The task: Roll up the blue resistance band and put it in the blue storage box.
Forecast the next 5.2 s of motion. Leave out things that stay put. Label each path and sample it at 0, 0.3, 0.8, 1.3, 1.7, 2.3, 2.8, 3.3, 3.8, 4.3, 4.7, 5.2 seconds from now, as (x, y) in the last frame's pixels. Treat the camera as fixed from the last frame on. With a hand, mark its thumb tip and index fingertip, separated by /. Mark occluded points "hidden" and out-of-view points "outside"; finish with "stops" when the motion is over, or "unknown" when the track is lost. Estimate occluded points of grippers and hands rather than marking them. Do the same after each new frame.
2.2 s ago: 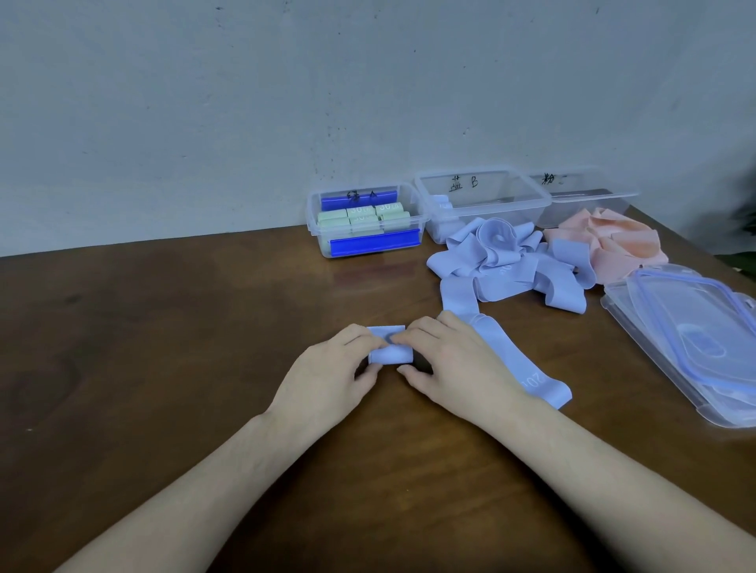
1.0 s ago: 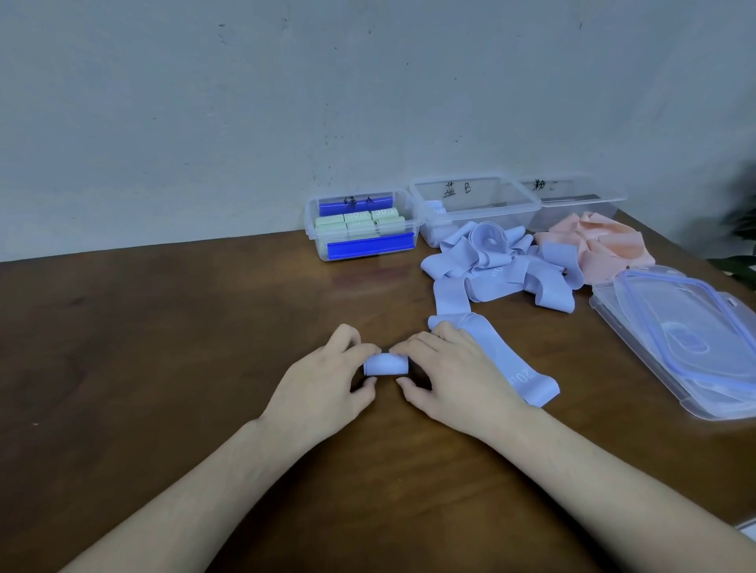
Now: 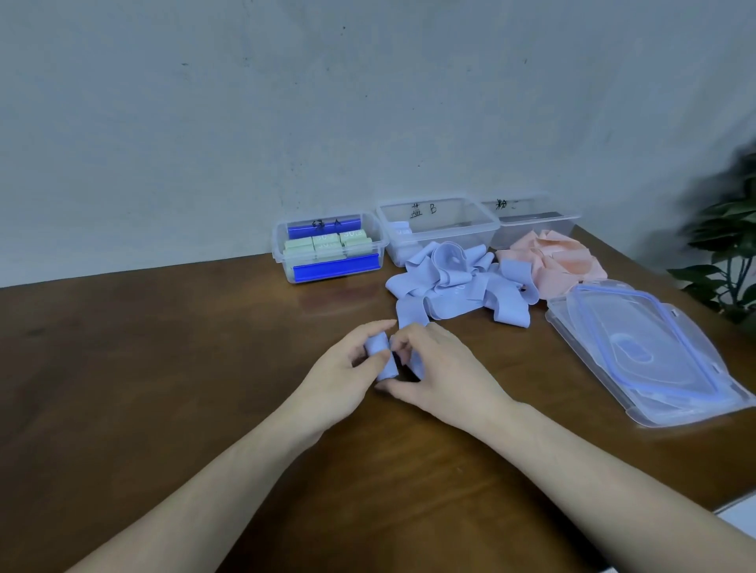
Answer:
blue resistance band: (382, 356) (417, 337) (481, 268) (514, 228) (490, 227) (439, 204) (425, 223) (417, 227) (416, 226) (426, 220) stops
left hand: (385, 349)/(397, 318) (428, 335)/(414, 277) (491, 278)/(474, 264) (519, 238)/(514, 245) (494, 232)/(483, 223) (434, 210)/(436, 188) (404, 220)/(407, 214) (402, 228)/(399, 232) (406, 226)/(403, 226) (423, 219)/(421, 221) (414, 217)/(416, 215) (419, 214)/(418, 208)
right hand: (377, 383)/(394, 357) (410, 364)/(408, 325) (477, 290)/(479, 256) (505, 250)/(508, 212) (508, 232)/(495, 212) (447, 209)/(436, 197) (435, 226)/(427, 223) (427, 224)/(423, 221) (427, 227)/(419, 220) (438, 218)/(429, 213) (435, 233)/(432, 225) (433, 216)/(430, 216)

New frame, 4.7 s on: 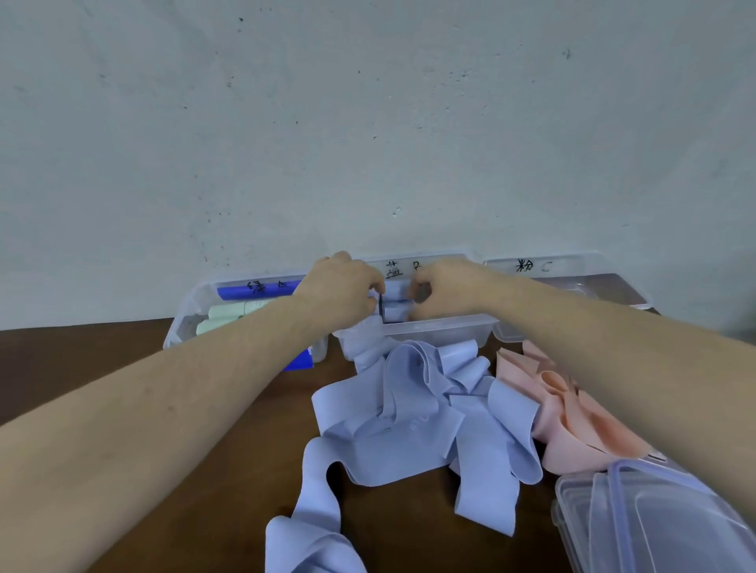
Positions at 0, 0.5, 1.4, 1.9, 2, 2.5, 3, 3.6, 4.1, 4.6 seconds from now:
blue resistance band: (397, 301) (404, 293) (403, 294) (401, 268) (400, 268) (399, 272) (403, 282) (400, 280) (398, 290) (397, 291)
left hand: (375, 291)/(383, 284) (392, 279)/(397, 267) (405, 298)/(392, 287) (402, 271)/(404, 260) (403, 267)/(406, 259) (400, 267)/(409, 259) (406, 271)/(396, 256) (403, 267)/(404, 276) (373, 270)/(378, 272) (367, 290)/(377, 281)
right hand: (406, 315)/(410, 298) (415, 281)/(413, 279) (409, 295)/(413, 291) (408, 263)/(411, 259) (409, 255)/(411, 259) (407, 258)/(415, 257) (409, 269)/(410, 257) (404, 292)/(400, 266) (403, 299)/(408, 292) (400, 296)/(401, 284)

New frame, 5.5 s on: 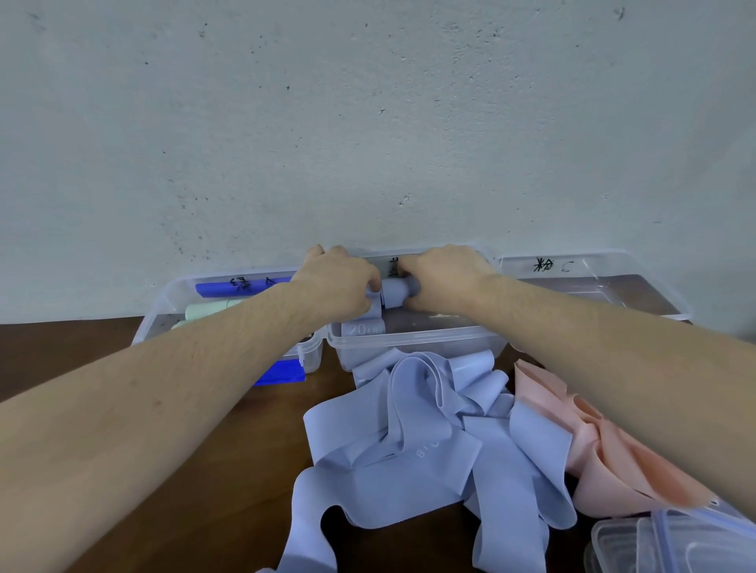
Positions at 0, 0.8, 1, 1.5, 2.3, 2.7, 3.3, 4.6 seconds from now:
blue resistance band: (340, 487) (340, 487) (340, 487) (340, 487) (355, 506) (273, 530) (94, 501) outside
left hand: (370, 290)/(379, 284) (372, 289)/(377, 280) (373, 288)/(379, 280) (377, 289)/(387, 282) (326, 549)/(345, 505) (236, 537)/(268, 543) outside/(77, 543) (162, 521)/(174, 465)
right hand: (407, 290)/(408, 274) (406, 293)/(410, 277) (410, 303)/(412, 281) (422, 277)/(420, 261) (380, 540)/(370, 491) (280, 556)/outside (58, 506)/(81, 561) outside

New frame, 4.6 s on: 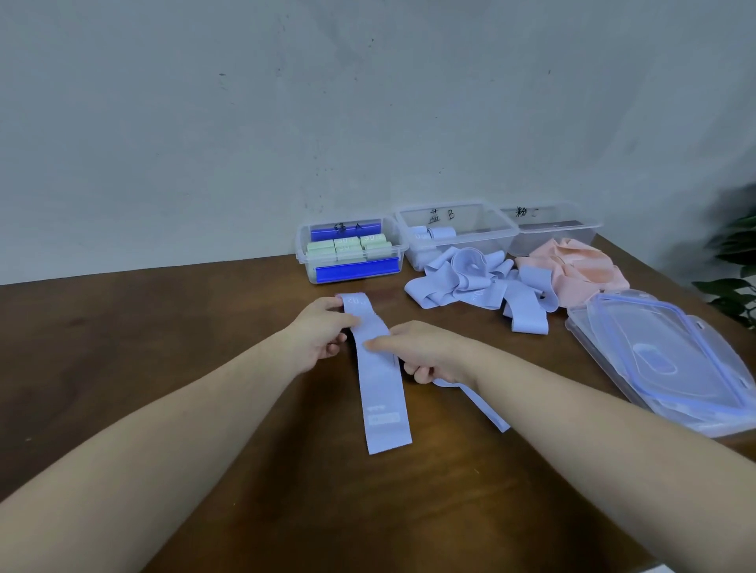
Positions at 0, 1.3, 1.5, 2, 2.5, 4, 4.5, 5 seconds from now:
blue resistance band: (378, 360) (376, 387) (377, 391) (375, 387) (373, 379) (368, 358) (369, 353) (376, 378)
left hand: (358, 318)/(346, 305) (385, 475)/(389, 469) (392, 482)/(390, 473) (391, 466)/(395, 454) (379, 450)/(383, 450) (368, 412)/(376, 399) (369, 400)/(378, 389) (371, 424)/(377, 413)
right hand: (367, 344)/(383, 352) (410, 468)/(399, 460) (411, 476)/(399, 463) (408, 471)/(400, 455) (408, 447)/(395, 434) (396, 403)/(382, 394) (389, 399)/(379, 391) (391, 429)/(378, 406)

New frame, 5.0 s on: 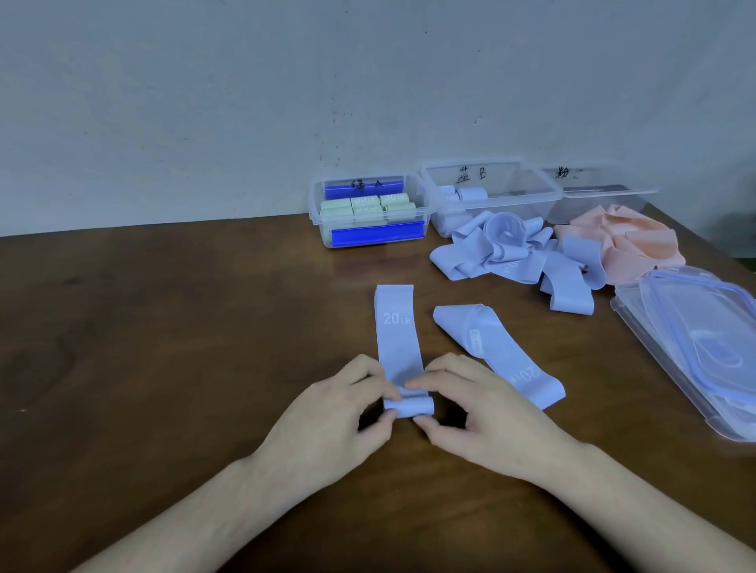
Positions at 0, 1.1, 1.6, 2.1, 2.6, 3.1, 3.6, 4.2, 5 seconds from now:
blue resistance band: (400, 358) (400, 345) (398, 340) (398, 330) (396, 379) (396, 372) (396, 365) (395, 358) (393, 344)
left hand: (397, 411)/(403, 399) (386, 390)/(397, 377) (383, 382)/(395, 366) (387, 367)/(396, 346) (385, 415)/(396, 398) (389, 414)/(392, 392) (386, 390)/(390, 364) (381, 377)/(389, 356) (375, 355)/(387, 336)
right hand: (419, 418)/(404, 391) (415, 385)/(405, 363) (415, 376)/(406, 361) (413, 366)/(400, 343) (417, 414)/(399, 391) (413, 404)/(399, 386) (414, 389)/(400, 369) (409, 373)/(410, 362) (408, 348)/(401, 334)

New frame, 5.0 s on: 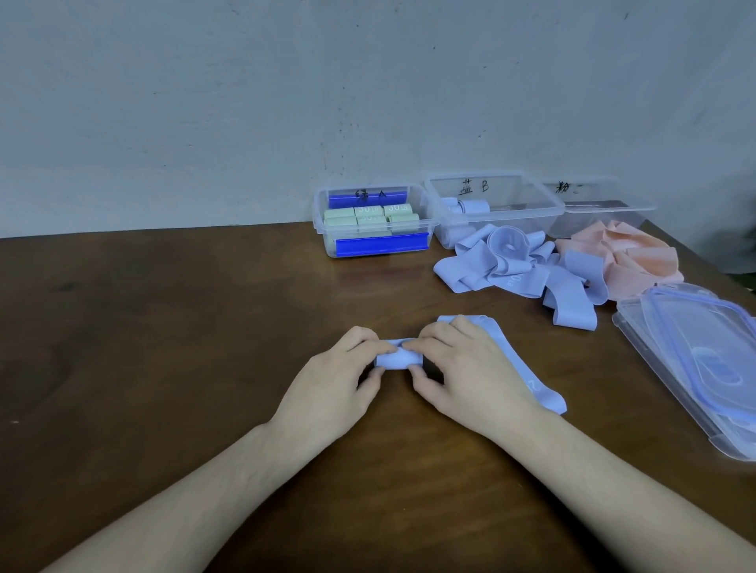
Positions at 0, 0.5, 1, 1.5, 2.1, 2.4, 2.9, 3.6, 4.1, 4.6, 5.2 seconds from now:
blue resistance band: (399, 357) (398, 349) (408, 329) (453, 339) (538, 236) (541, 201) (505, 172) (481, 218) (480, 216) (479, 217) (510, 203)
left hand: (381, 368)/(393, 349) (387, 357)/(395, 336) (404, 329)/(393, 305) (459, 336)/(445, 305) (533, 248)/(514, 221) (534, 206)/(527, 179) (499, 179)/(505, 154) (463, 204)/(472, 206) (461, 206)/(470, 207) (467, 199)/(474, 199) (490, 206)/(498, 204)
right hand: (414, 361)/(407, 346) (412, 352)/(404, 339) (412, 351)/(417, 334) (439, 370)/(442, 304) (522, 263)/(536, 212) (553, 212)/(549, 185) (514, 182)/(509, 174) (494, 222)/(486, 215) (486, 222)/(486, 212) (488, 223)/(484, 209) (520, 191)/(525, 196)

